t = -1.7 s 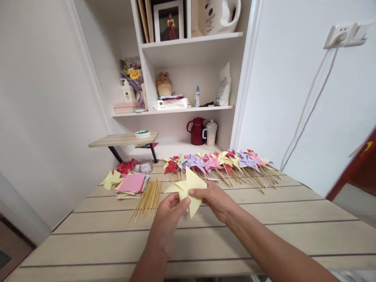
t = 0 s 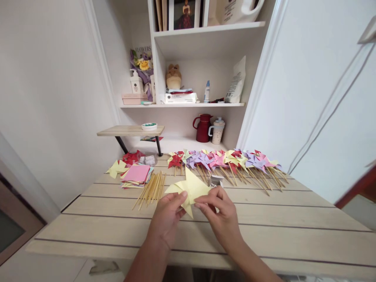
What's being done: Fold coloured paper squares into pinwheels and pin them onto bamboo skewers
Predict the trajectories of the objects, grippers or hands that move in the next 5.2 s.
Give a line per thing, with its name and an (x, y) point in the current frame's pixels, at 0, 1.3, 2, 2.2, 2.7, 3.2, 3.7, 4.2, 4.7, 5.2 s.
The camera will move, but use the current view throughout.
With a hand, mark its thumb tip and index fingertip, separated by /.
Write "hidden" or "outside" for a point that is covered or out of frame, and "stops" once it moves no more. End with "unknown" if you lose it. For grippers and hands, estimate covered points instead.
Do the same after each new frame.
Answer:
pale yellow paper pinwheel: (189, 190) (189, 189) (186, 199) (186, 200) (191, 189) (190, 188) (188, 191) (184, 193) stops
left hand: (190, 192)/(189, 191) (185, 193)/(183, 197) (183, 200)/(186, 204) (184, 199)/(186, 205) (171, 183)/(161, 174) (195, 193)/(193, 189) (190, 191)/(188, 188) (181, 187)/(182, 189) stops
right hand: (198, 202)/(195, 202) (195, 196)/(197, 190) (188, 200)/(188, 196) (188, 198)/(190, 200) (193, 189)/(196, 193) (192, 189)/(194, 192) (190, 191)/(193, 196) (203, 195)/(202, 175) (198, 204)/(192, 202) (197, 203)/(187, 197)

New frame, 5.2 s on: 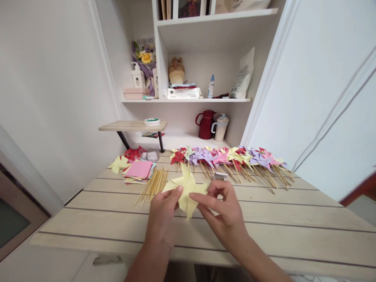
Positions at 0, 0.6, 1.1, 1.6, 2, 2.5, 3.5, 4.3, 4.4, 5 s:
pale yellow paper pinwheel: (188, 190) (188, 191) (188, 190) (189, 189) (189, 189) (188, 191) (193, 188) (194, 190) (194, 190) (195, 194)
left hand: (187, 186)/(188, 188) (187, 186)/(188, 187) (188, 189)/(188, 189) (188, 189)/(186, 184) (189, 188)/(188, 188) (188, 191)/(186, 192) (180, 187)/(187, 191) (186, 194)/(172, 182) (185, 194)/(169, 176) (192, 198)/(191, 194)
right hand: (202, 200)/(192, 194) (204, 200)/(196, 200) (196, 197)/(196, 200) (195, 193)/(199, 202) (195, 193)/(199, 202) (194, 191)/(192, 175) (194, 189)/(193, 187) (195, 190)/(197, 192) (196, 190)/(197, 193) (199, 194)/(197, 198)

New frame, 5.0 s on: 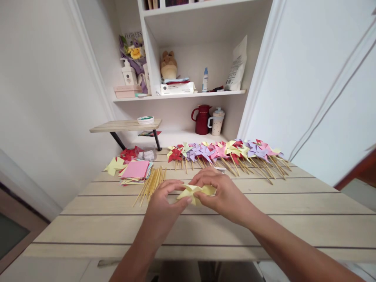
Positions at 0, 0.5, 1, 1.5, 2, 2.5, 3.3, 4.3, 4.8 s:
pale yellow paper pinwheel: (193, 192) (193, 194) (193, 195) (185, 188) (188, 170) (186, 170) (189, 170) (191, 171) (192, 171)
left hand: (190, 196)/(189, 192) (186, 196)/(187, 197) (186, 197)/(187, 200) (186, 188)/(184, 191) (190, 172)/(185, 171) (187, 171)/(185, 170) (191, 172)/(189, 172) (192, 172)/(192, 175) (193, 173)/(192, 174)
right hand: (197, 192)/(195, 196) (196, 195)/(194, 197) (195, 196)/(193, 197) (200, 179)/(197, 174) (237, 147)/(235, 153) (214, 186)/(209, 183) (217, 185)/(213, 183) (211, 200)/(211, 203) (211, 196)/(209, 198)

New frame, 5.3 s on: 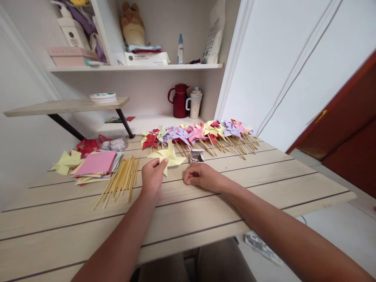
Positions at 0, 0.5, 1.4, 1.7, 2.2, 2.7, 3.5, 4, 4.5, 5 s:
pale yellow paper pinwheel: (168, 157) (167, 158) (168, 157) (168, 157) (168, 158) (169, 158) (170, 158) (168, 157) (157, 154) (167, 156)
small metal pin: (193, 188) (193, 188) (193, 188) (193, 188) (192, 189) (191, 189) (191, 190) (181, 160) (172, 159) (171, 166)
left hand: (169, 160)/(168, 161) (169, 160)/(168, 161) (169, 160)/(168, 161) (168, 160)/(167, 162) (168, 161)/(168, 161) (169, 161)/(168, 165) (170, 161)/(168, 166) (168, 160)/(167, 164) (158, 157)/(159, 160) (168, 160)/(168, 160)
right hand: (188, 182)/(187, 184) (191, 177)/(189, 180) (190, 178)/(188, 181) (196, 189)/(193, 186) (194, 191)/(193, 189) (193, 190)/(193, 189) (193, 189)/(191, 191) (181, 159)/(183, 161) (172, 158)/(173, 160) (171, 165)/(173, 167)

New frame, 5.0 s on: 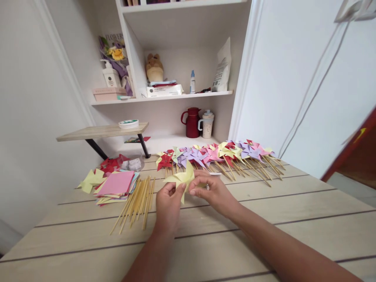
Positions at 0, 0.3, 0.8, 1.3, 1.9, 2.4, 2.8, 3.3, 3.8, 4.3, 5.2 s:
pale yellow paper pinwheel: (184, 179) (188, 180) (190, 180) (190, 180) (190, 180) (191, 180) stops
right hand: (190, 190)/(191, 193) (191, 187)/(192, 190) (192, 186)/(193, 189) (193, 184)/(195, 188) (193, 185)/(195, 189) (193, 185)/(194, 189) (195, 186)/(196, 190) (196, 186)/(197, 191) (195, 184)/(196, 189) (194, 183)/(195, 187) (191, 183)/(198, 160)

